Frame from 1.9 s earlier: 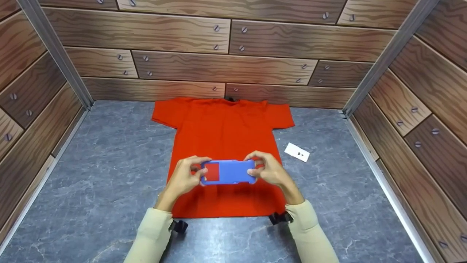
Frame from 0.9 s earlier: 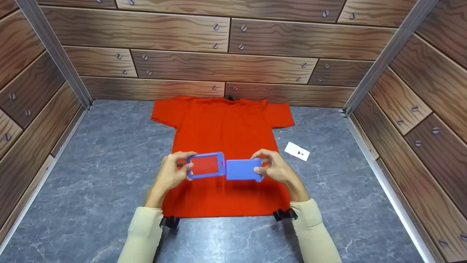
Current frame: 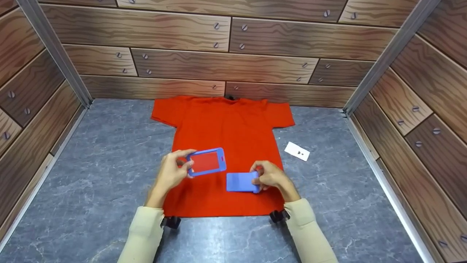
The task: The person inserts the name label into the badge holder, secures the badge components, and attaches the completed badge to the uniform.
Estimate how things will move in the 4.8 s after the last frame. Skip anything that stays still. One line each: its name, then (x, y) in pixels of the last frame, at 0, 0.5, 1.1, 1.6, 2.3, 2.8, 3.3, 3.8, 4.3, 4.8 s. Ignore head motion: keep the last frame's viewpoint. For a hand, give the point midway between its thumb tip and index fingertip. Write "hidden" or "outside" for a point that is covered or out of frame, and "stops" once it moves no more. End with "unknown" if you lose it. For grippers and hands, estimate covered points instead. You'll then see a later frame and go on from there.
right hand: (258, 181) (258, 182) (262, 181) (277, 169) (298, 162) (306, 158) (309, 156) (308, 158) (308, 157) (303, 153)

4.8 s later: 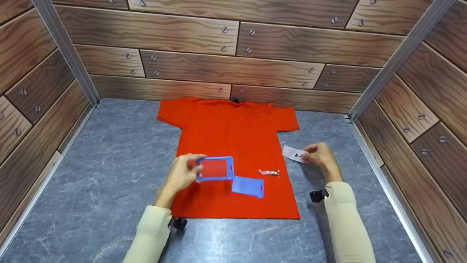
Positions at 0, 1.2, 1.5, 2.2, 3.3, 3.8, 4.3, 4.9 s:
blue badge holder frame with clear window: (215, 169) (218, 171) (220, 170) (221, 169) (222, 169) (223, 170) stops
white name label: (296, 154) (274, 149) (262, 150) (244, 158) (230, 168) (225, 169) stops
left hand: (214, 165) (217, 166) (218, 167) (219, 167) (221, 167) stops
right hand: (307, 157) (287, 150) (278, 153) (259, 163) (247, 168) (242, 171) (239, 173) (245, 165)

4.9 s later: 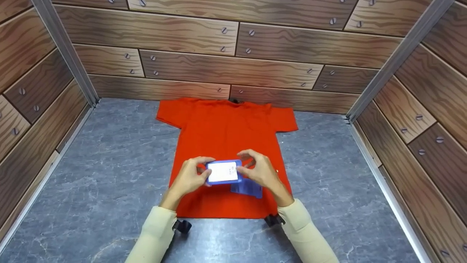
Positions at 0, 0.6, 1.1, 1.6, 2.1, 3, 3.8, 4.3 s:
right hand: (244, 165) (241, 171) (241, 173) (245, 173) (258, 180) (256, 188) stops

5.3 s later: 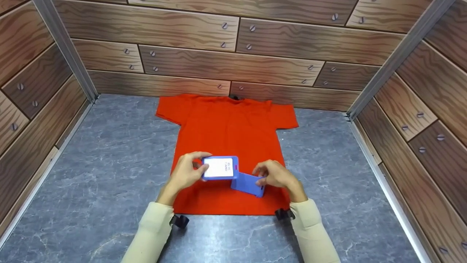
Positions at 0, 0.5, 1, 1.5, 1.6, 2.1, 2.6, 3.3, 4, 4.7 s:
solid blue badge back cover: (248, 184) (251, 178) (252, 172) (256, 165) (256, 165) (256, 162) (250, 169) (248, 170) (249, 171) (243, 173)
right hand: (261, 183) (263, 177) (264, 168) (268, 161) (268, 160) (269, 157) (262, 163) (260, 165) (260, 165) (255, 168)

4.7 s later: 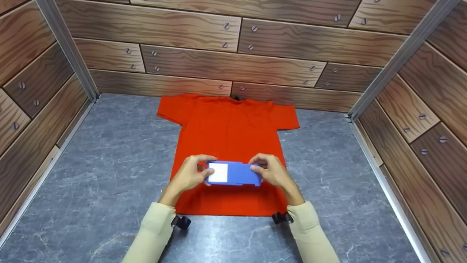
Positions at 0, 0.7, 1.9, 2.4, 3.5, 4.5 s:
solid blue badge back cover: (244, 174) (240, 167) (235, 172) (234, 173) (232, 175) (230, 175)

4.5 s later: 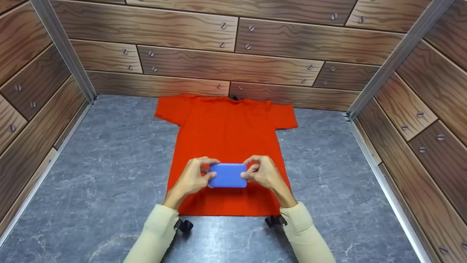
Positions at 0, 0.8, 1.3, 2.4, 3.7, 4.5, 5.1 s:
metal badge clip with clear strap: hidden hidden hidden (275, 171) hidden (266, 172) (251, 176)
left hand: (227, 172) (225, 170) (226, 171) (226, 171) (234, 179) stops
right hand: (248, 173) (247, 170) (246, 172) (242, 173) (249, 168) (272, 175) (257, 178)

